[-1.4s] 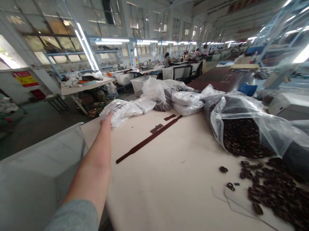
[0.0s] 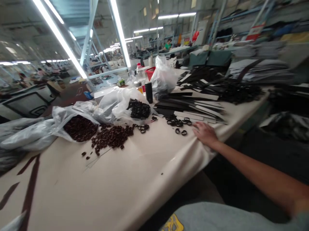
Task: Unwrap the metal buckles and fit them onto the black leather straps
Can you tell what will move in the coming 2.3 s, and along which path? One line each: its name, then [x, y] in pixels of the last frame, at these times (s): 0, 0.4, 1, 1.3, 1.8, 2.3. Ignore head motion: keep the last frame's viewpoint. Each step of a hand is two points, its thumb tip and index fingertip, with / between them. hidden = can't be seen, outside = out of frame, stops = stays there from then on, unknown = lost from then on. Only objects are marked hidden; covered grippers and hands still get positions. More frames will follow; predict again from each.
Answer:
right hand: [195, 129]/[194, 126] [195, 132]/[194, 128] [194, 132]/[193, 127] [196, 132]/[195, 127] [155, 126]/[152, 126] [146, 120]/[147, 119]

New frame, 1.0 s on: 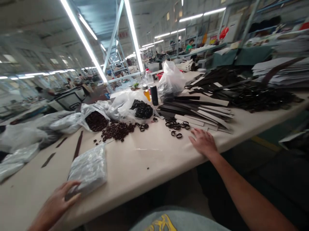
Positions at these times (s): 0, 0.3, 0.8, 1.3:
left hand: [75, 194]/[77, 188] [84, 171]/[79, 171] unknown
right hand: [189, 137]/[190, 132] [191, 137]/[191, 132] [152, 127]/[150, 127] [146, 121]/[147, 120]

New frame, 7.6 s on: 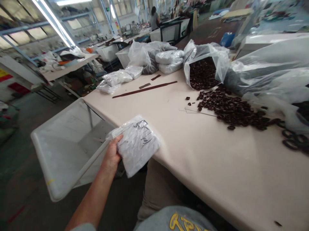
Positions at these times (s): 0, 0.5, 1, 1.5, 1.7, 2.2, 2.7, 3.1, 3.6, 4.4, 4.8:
plastic-wrapped white packet of buckles: [136, 144] [132, 114] [175, 148] [172, 151] [171, 151] [169, 137] [171, 136] [172, 134] stops
small metal thread snips: hidden hidden outside [227, 166] [210, 149] [199, 136] [168, 170] [169, 166] [169, 169] [171, 173] [178, 163]
left hand: [122, 136]/[123, 133] [121, 122]/[111, 112] [165, 162]/[170, 160] [153, 169]/[149, 159] [160, 181]/[156, 166] [162, 152]/[150, 141] [158, 152]/[158, 147] [153, 150]/[156, 145] [152, 147]/[153, 145] [155, 156]/[154, 159] [154, 144]/[154, 146]

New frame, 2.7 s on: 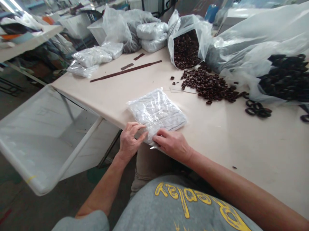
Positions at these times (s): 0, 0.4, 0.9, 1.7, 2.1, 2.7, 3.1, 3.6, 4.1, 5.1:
small metal thread snips: [156, 146] [156, 142] [156, 144] [158, 147] [164, 137] [165, 135] [180, 126] [172, 126] [149, 148] [145, 145]
left hand: [146, 132]/[145, 127] [140, 131]/[144, 125] [139, 127]/[139, 126] [143, 136]/[142, 138] [141, 124]/[141, 126] [149, 132]/[153, 132] [142, 132]/[144, 132] [142, 137]/[145, 138] [143, 126]/[144, 126] [149, 116]/[151, 116]
right hand: [155, 140]/[155, 140] [154, 143]/[154, 144] [158, 144]/[158, 144] [160, 148]/[158, 146] [159, 138]/[163, 140] [156, 135]/[162, 139] [177, 129]/[183, 135] [165, 130]/[169, 131] [151, 143]/[148, 141] [152, 138]/[151, 138]

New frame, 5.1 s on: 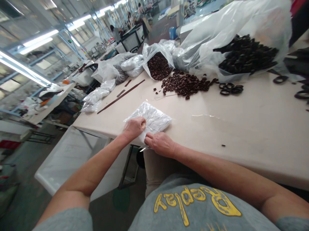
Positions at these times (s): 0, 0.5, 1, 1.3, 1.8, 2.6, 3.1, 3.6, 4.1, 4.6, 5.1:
plastic-wrapped white packet of buckles: [149, 121] [150, 121] [150, 122] [148, 122] [148, 129] [151, 131] [153, 131] [151, 131] stops
small metal thread snips: [144, 149] [147, 151] [148, 146] [150, 139] [149, 136] [156, 141] [155, 141] [153, 139] [154, 143] [154, 138] [152, 137]
left hand: [142, 125]/[144, 124] [146, 126]/[146, 127] [142, 121]/[140, 123] [140, 122]/[138, 125] [146, 131]/[144, 133] [148, 133]/[147, 133] [150, 130]/[145, 134] [142, 128]/[140, 133] [148, 125]/[147, 133] [151, 126]/[146, 131] [146, 125]/[143, 132]
right hand: [148, 141]/[148, 142] [150, 144]/[150, 145] [149, 140]/[150, 141] [149, 139]/[149, 137] [149, 135]/[152, 134] [158, 141]/[157, 140] [159, 140]/[158, 141] [157, 139]/[155, 140] [157, 141]/[156, 142] [152, 140]/[156, 138] [154, 137]/[155, 138]

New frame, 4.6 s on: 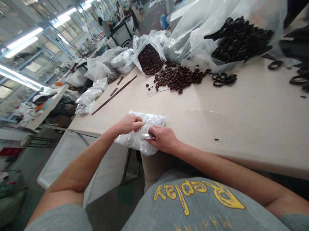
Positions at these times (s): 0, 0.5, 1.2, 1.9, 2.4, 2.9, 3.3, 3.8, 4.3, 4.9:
plastic-wrapped white packet of buckles: [143, 131] [143, 131] [134, 136] [123, 146] [135, 138] [140, 133] [138, 135] [130, 142] [124, 145] [129, 143]
small metal thread snips: [148, 137] [146, 136] [155, 124] [130, 137] [124, 147] [128, 137] [128, 137] [130, 165] [135, 156] [145, 158]
strip of clear tape: hidden hidden [107, 153] [104, 164] [116, 159] [132, 155] [128, 158] [111, 169] [134, 154] [115, 181]
left hand: [143, 125]/[138, 130] [138, 124]/[136, 131] [100, 156]/[102, 155] [95, 172]/[98, 172] [109, 167]/[106, 169] [130, 159]/[128, 159] [125, 163]/[123, 164] [100, 179]/[102, 179] [128, 163]/[128, 163] [112, 179]/[112, 181]
right hand: [146, 138]/[150, 136] [148, 135]/[149, 136] [149, 124]/[154, 131] [126, 141]/[119, 140] [123, 146]/[125, 148] [123, 143]/[128, 143] [123, 146]/[129, 146] [133, 175]/[129, 165] [132, 160]/[136, 163] [141, 160]/[140, 163]

